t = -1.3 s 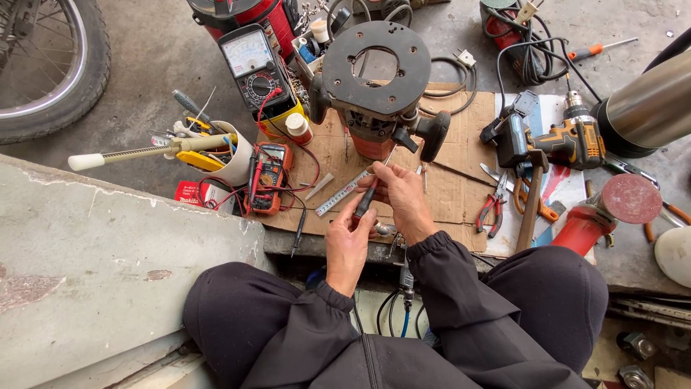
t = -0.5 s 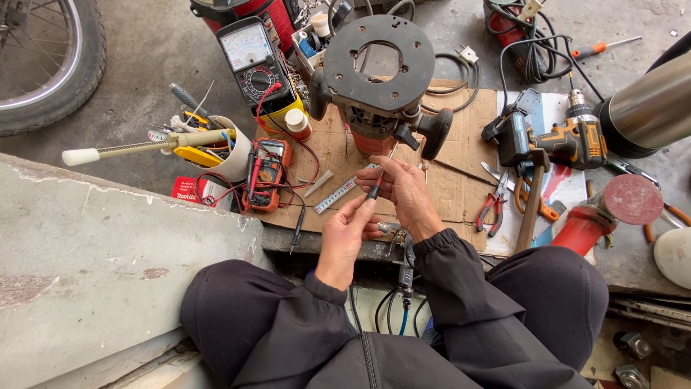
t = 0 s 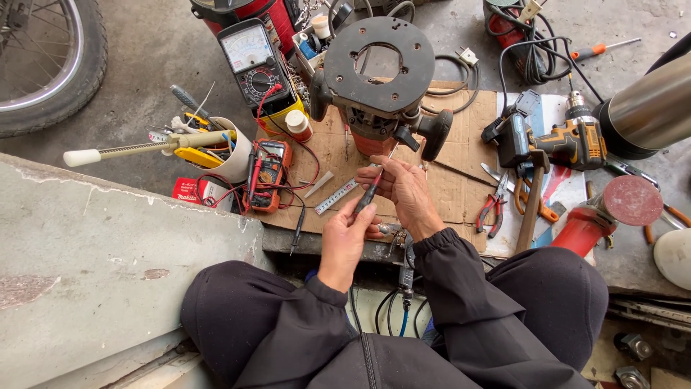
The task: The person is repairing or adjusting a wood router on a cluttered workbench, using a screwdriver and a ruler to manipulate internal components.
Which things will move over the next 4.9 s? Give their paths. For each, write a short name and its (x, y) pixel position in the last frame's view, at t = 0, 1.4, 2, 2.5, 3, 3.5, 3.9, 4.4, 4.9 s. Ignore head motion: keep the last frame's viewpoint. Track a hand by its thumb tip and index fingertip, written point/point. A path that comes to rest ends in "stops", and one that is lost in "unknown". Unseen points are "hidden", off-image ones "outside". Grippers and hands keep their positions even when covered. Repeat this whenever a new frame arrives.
reversible metal screwdriver shaft: (623, 42) (623, 42) (623, 42) (623, 42) (623, 42) (623, 42) (623, 42) (623, 42) (632, 30)
left hand: (372, 206)/(369, 198) (363, 201)/(378, 206) (362, 201)/(374, 204) (373, 199)/(374, 198) (378, 204)/(373, 197) (366, 222)/(364, 218) (359, 208)/(357, 210) (417, 34)/outside (363, 91)/(340, 45)
right hand: (385, 160)/(373, 157) (389, 157)/(377, 159) (386, 159)/(376, 159) (423, 174)/(405, 178) (546, 170)/(530, 171) (565, 154)/(560, 152) (523, 138)/(516, 137) (569, 74)/(567, 68) (587, 46)/(593, 36)

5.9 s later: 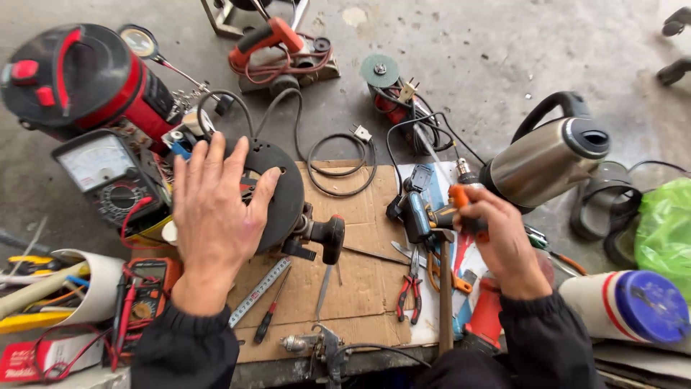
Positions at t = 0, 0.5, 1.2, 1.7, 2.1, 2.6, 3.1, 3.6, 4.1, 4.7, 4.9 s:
orange and black screwdriver handle: (470, 214) (436, 343) outside outside (281, 387) outside outside outside (267, 363) (263, 350) (263, 350)
reversible metal screwdriver shaft: (434, 157) (379, 263) (350, 319) (407, 286) (390, 339) outside (340, 373) (333, 317) (283, 298) (283, 279) (283, 278)
left hand: (275, 174)/(241, 142) (374, 335)/(369, 296) (349, 342)/(360, 342) (298, 351)/(299, 343) (294, 375)/(277, 341) outside/(260, 352) (303, 383)/(273, 344) (315, 368)/(285, 323) (286, 345)/(285, 322) (278, 328)/(284, 315) (276, 327)/(284, 314)
right hand: (470, 211)/(454, 190) (431, 342)/(415, 296) (341, 325)/(335, 343) (402, 278)/(410, 254) (368, 344)/(361, 335) outside/(313, 388) (314, 379)/(315, 372) (312, 331)/(316, 346) (285, 276)/(282, 261) (287, 254)/(286, 235) (286, 253)/(285, 232)

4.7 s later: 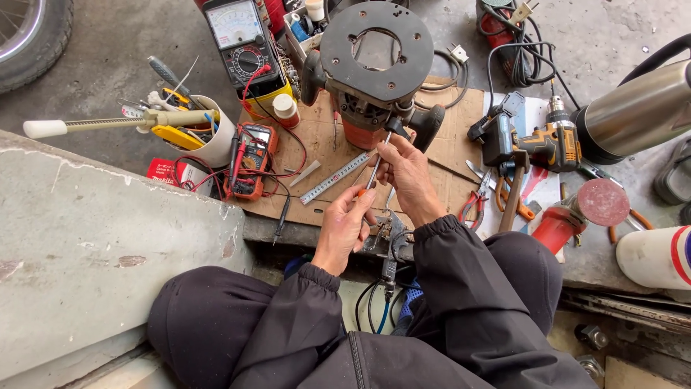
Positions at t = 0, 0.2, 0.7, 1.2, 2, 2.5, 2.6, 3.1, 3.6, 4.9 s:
wood router with round black base: (374, 71) (374, 71) (374, 71) (374, 71) (368, 71) (365, 74) (365, 74) (363, 73) (363, 92) (364, 91)
orange and black screwdriver handle: (360, 201) (359, 201) (352, 215) (355, 215) (347, 202) (345, 208) (341, 205) (328, 216) (291, 207) (291, 207)
reversible metal screwdriver shaft: (379, 159) (379, 159) (378, 160) (378, 161) (372, 156) (372, 157) (369, 159) (351, 176) hidden hidden
left hand: (371, 191)/(372, 189) (370, 191)/(372, 189) (356, 178)/(372, 189) (355, 183)/(380, 189) (368, 184)/(362, 184) (362, 185)/(362, 176) (365, 188)/(358, 175) (345, 201)/(338, 200) (352, 156)/(343, 149) (355, 161)/(347, 142)
right hand: (381, 145)/(381, 133) (381, 145)/(381, 131) (378, 145)/(380, 133) (429, 98)/(443, 98) (408, 106)/(420, 108) (404, 111)/(416, 111) (405, 110)/(416, 110) (402, 111)/(414, 113) (386, 148)/(401, 152) (379, 158)/(398, 157)

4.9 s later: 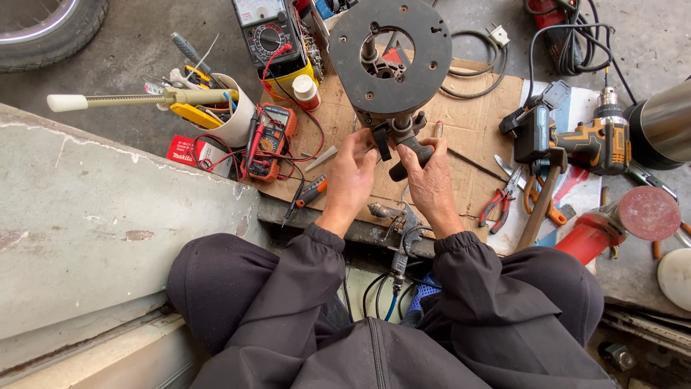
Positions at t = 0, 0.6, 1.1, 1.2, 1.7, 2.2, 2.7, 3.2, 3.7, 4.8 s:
left hand: (373, 149)/(366, 129) (385, 163)/(380, 118) (393, 148)/(382, 122) (390, 140)/(382, 120) (382, 127)/(380, 124) (380, 128)/(383, 124) (382, 123)/(386, 119) (380, 125)/(387, 119) (373, 123)/(375, 122) (373, 115)/(384, 136)
right hand: (399, 146)/(419, 146) (399, 148)/(418, 146) (398, 146)/(417, 145) (398, 147)/(417, 146) (398, 146)/(416, 145) (397, 148)/(416, 145) (389, 153)/(414, 139) (394, 159)/(415, 142) (388, 162)/(411, 144) (395, 164)/(418, 148)

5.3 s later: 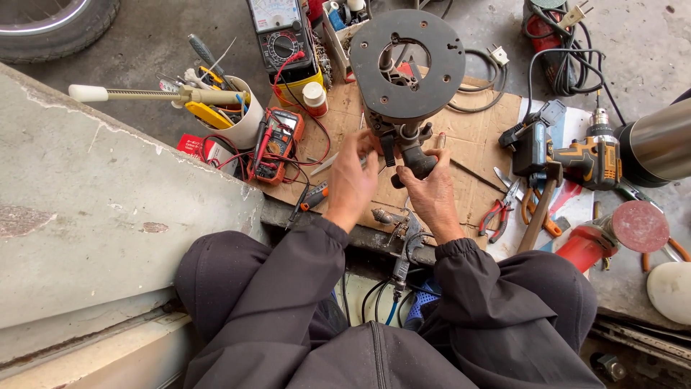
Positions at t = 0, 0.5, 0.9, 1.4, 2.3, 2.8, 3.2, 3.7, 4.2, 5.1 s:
left hand: (373, 152)/(371, 130) (392, 166)/(392, 125) (402, 150)/(394, 126) (395, 127)/(391, 130) (394, 129)/(392, 126) (394, 131)/(391, 128) (363, 91)/(361, 93) (379, 90)/(370, 109) (366, 59)/(357, 29) (402, 64)/(384, 33)
right hand: (397, 169)/(420, 156) (397, 169)/(422, 157) (398, 167)/(424, 154) (397, 169)/(423, 155) (398, 169)/(423, 156) (400, 169)/(423, 157) (397, 169)/(422, 156) (424, 162)/(442, 139) unknown

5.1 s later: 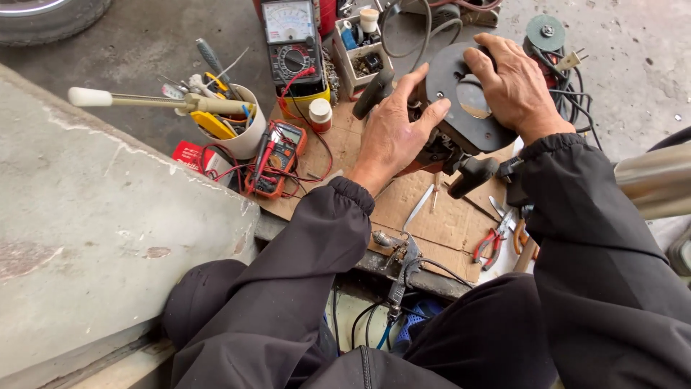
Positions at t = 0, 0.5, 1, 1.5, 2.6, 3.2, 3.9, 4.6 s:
wood router with round black base: (448, 117) (426, 113) (429, 110) (424, 117) (461, 109) stops
left hand: (442, 106)/(423, 67) (401, 109)/(387, 79) (410, 101)/(395, 77) (409, 101)/(396, 75) (458, 72)/(438, 38) (476, 62)/(452, 30) (482, 63)/(435, 46) (489, 59)/(446, 45)
right hand: (472, 55)/(481, 36) (435, 59)/(449, 36) outside (396, 1)/outside (480, 156)/(465, 156) (478, 161)/(473, 150) (476, 154)/(470, 153) (474, 152)/(476, 161)

